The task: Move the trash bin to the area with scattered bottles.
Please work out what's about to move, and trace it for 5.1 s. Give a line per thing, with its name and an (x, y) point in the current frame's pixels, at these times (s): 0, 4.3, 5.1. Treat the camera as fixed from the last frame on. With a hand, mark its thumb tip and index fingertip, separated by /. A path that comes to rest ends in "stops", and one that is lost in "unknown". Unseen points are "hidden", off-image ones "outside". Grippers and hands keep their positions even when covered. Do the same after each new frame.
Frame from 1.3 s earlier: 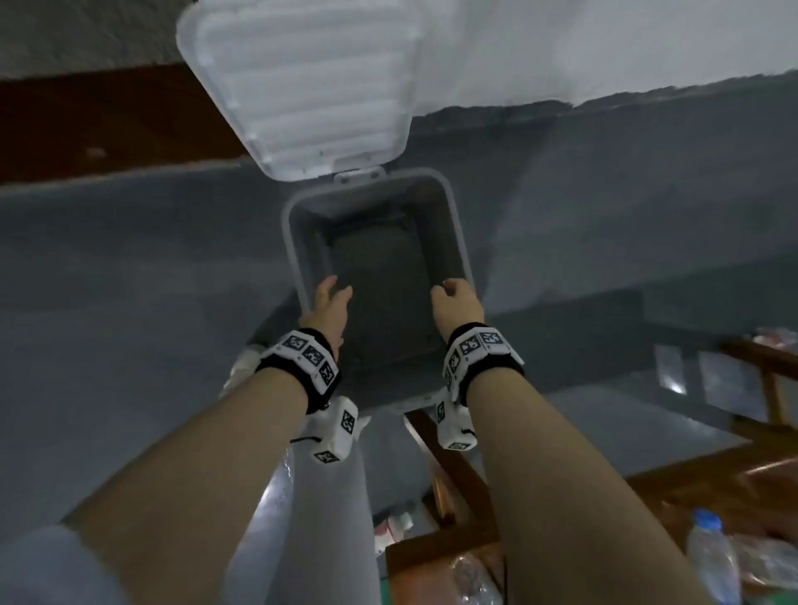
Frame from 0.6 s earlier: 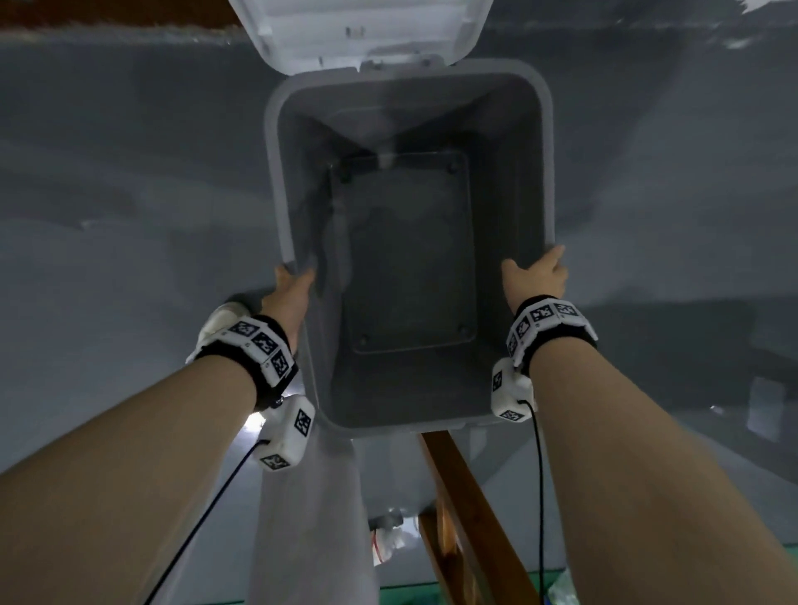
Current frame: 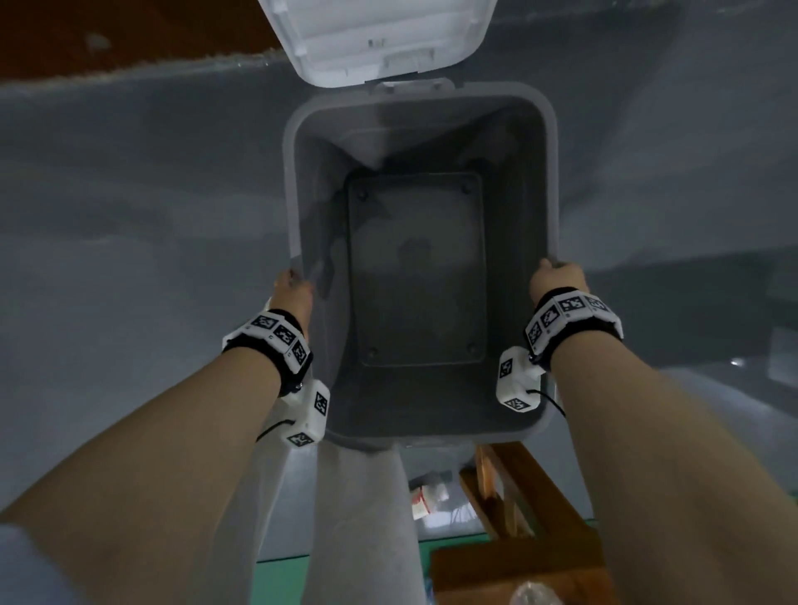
gray plastic trash bin: (421, 264) outside outside
left hand: (311, 275)/(299, 272) outside outside
right hand: (545, 261)/(553, 271) outside outside

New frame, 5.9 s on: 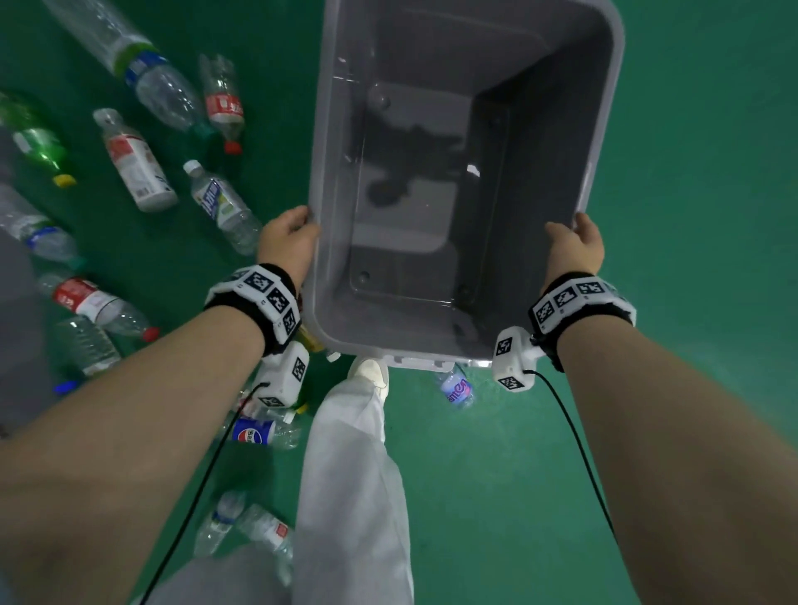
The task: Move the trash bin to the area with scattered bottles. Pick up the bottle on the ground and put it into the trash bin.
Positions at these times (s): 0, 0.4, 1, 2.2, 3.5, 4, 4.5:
gray plastic trash bin: (455, 175) (475, 196) stops
red and gold label tea bottle: (312, 339) (312, 339) (312, 339) (258, 425) hidden hidden (366, 263)
small purple-label water bottle: (455, 387) (455, 387) (436, 381) (431, 410) (409, 227) (398, 237) (397, 240)
left hand: (321, 226)/(318, 208) (268, 366)/(276, 361) (303, 364)/(286, 362) (284, 416)/(262, 413) unknown
right hand: (548, 229)/(576, 216) (447, 343)/(448, 325) (442, 401)/(453, 382) (417, 454)/(443, 411) (418, 240)/(419, 226) (398, 242)/(403, 238) (393, 264)/(393, 246)

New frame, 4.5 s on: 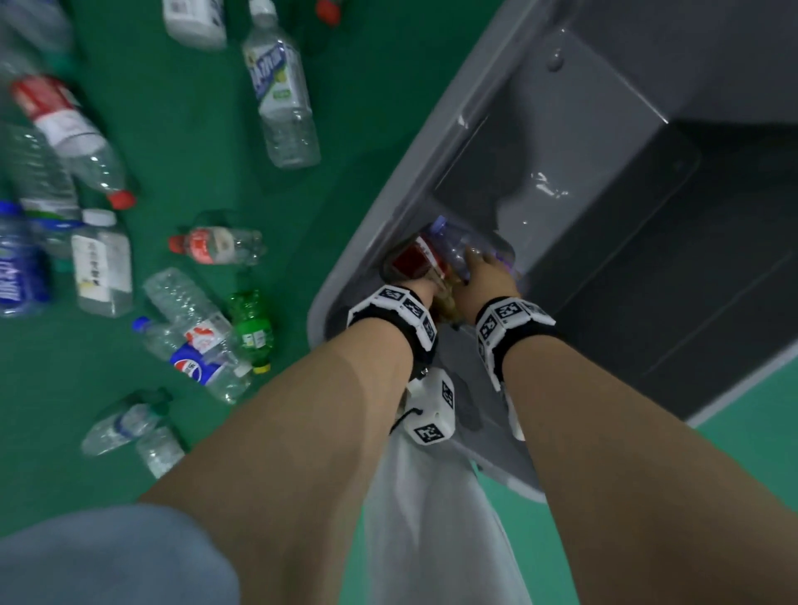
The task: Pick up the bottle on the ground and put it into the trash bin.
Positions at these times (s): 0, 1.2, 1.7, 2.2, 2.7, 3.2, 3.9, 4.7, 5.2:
small purple-label water bottle: (468, 247) hidden hidden (514, 203) stops
ribbed clear bottle with red and white label: (193, 318) (193, 318) (192, 302) (153, 349) (190, 348) (453, 291) (481, 239) (487, 217) (472, 241)
small green bottle with yellow cap: (252, 329) (252, 329) (251, 326) (235, 354) (324, 364) (545, 324) (498, 308) (498, 304) (496, 318)
left hand: (439, 291)/(431, 299) (169, 357)/(171, 366) (216, 319)/(193, 320) (174, 359)/(149, 356) (215, 376)/(187, 346) (493, 319)/(428, 293) (519, 239)/(497, 245) (516, 243)/(485, 243) (420, 290)/(421, 301)
right hand: (451, 281)/(461, 255) (225, 372)/(240, 360) (230, 343)/(261, 330) (207, 376)/(245, 352) (282, 411)/(335, 359) (529, 368)/(573, 325) (513, 320)/(527, 310) (525, 313)/(520, 311) (446, 303)/(439, 300)

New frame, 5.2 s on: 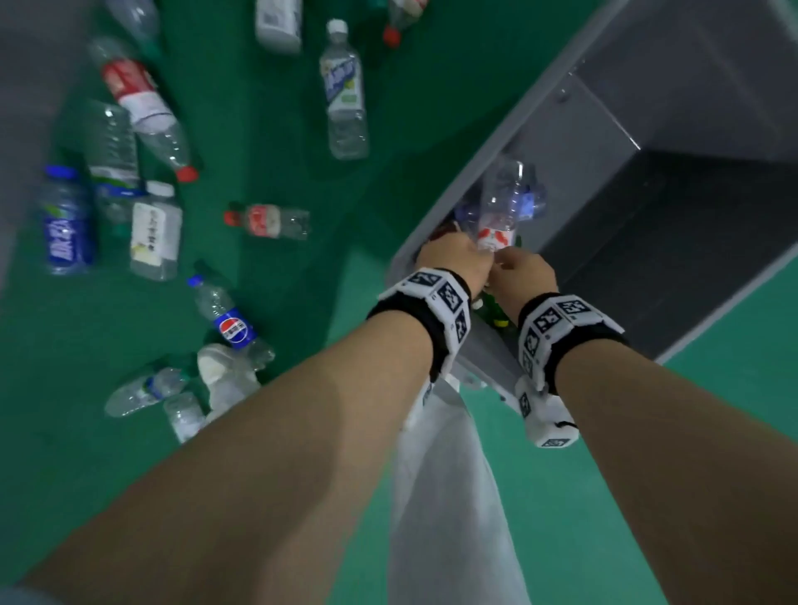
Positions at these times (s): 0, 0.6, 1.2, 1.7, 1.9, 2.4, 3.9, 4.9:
Pepsi bottle with blue cap: (231, 324) (231, 324) (216, 305) (235, 307) (237, 306) (307, 307) (562, 225) (555, 244)
small cola bottle with red cap: (268, 221) (268, 221) (264, 215) (281, 261) (286, 275) (384, 274) (563, 266) (592, 265)
left hand: (484, 248)/(478, 260) (200, 310)/(214, 322) (244, 310)/(213, 328) (248, 307)/(227, 311) (248, 308)/(225, 307) (328, 305)/(296, 291) (573, 239)/(544, 223) (553, 266)/(537, 275)
right hand: (493, 264)/(483, 264) (261, 248)/(267, 253) (276, 244)/(283, 204) (284, 292)/(300, 260) (290, 310)/(309, 275) (367, 315)/(406, 280) (543, 276)/(562, 290) (553, 276)/(559, 280)

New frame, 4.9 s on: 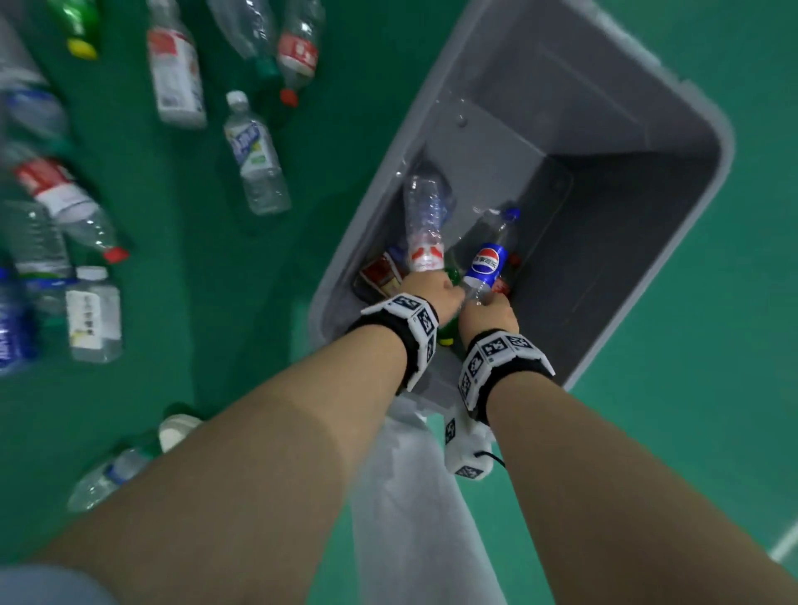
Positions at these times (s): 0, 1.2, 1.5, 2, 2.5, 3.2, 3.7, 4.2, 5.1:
clear bottle with white label and white cap: (153, 496) (153, 496) (153, 496) (157, 500) (130, 522) (60, 450) (176, 350) (420, 271) (497, 203)
clear water bottle with green and blue label: (112, 475) (112, 475) (112, 475) (103, 484) (54, 496) (39, 396) (257, 299) (506, 274) (556, 246)
left hand: (460, 287)/(451, 298) (92, 527)/(112, 529) (117, 537)/(128, 535) (163, 512)/(158, 509) (136, 531)/(135, 534) (56, 443)/(60, 453) (183, 332)/(176, 322) (463, 254)/(421, 242) (531, 205)/(491, 195)
right hand: (470, 295)/(481, 296) (94, 454)/(110, 442) (95, 473)/(110, 461) (125, 491)/(129, 455) (79, 514)/(96, 469) (56, 436)/(121, 396) (240, 343)/(304, 323) (474, 306)/(492, 321) (523, 260)/(533, 289)

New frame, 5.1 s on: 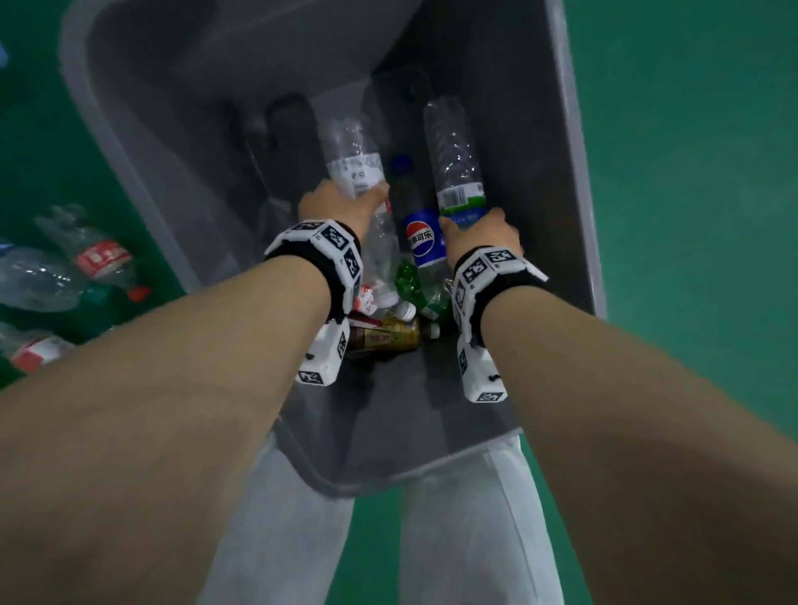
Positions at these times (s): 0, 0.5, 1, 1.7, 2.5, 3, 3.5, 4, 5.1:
white-capped bottle with blue, white and lime label: (182, 354) (182, 354) (182, 354) (182, 354) (162, 361) (192, 349) (147, 365) (50, 358) (305, 188)
small cola bottle with red label: (95, 253) (95, 253) (95, 253) (95, 253) (95, 253) (87, 247) (82, 279) (53, 309) (431, 193)
left hand: (388, 174)/(352, 194) (392, 177)/(367, 202) (377, 201)/(362, 205) (146, 289)/(150, 299) (142, 392)/(135, 395) (189, 375)/(153, 379) (135, 387)/(119, 393) (18, 405)/(16, 398) (344, 187)/(294, 213)
right hand: (443, 216)/(483, 223) (438, 213)/(472, 210) (452, 219)/(484, 210) (211, 300)/(226, 275) (78, 292)/(101, 273) (88, 277)/(135, 252) (87, 308)/(128, 278) (47, 361)/(110, 307) (416, 226)/(454, 211)

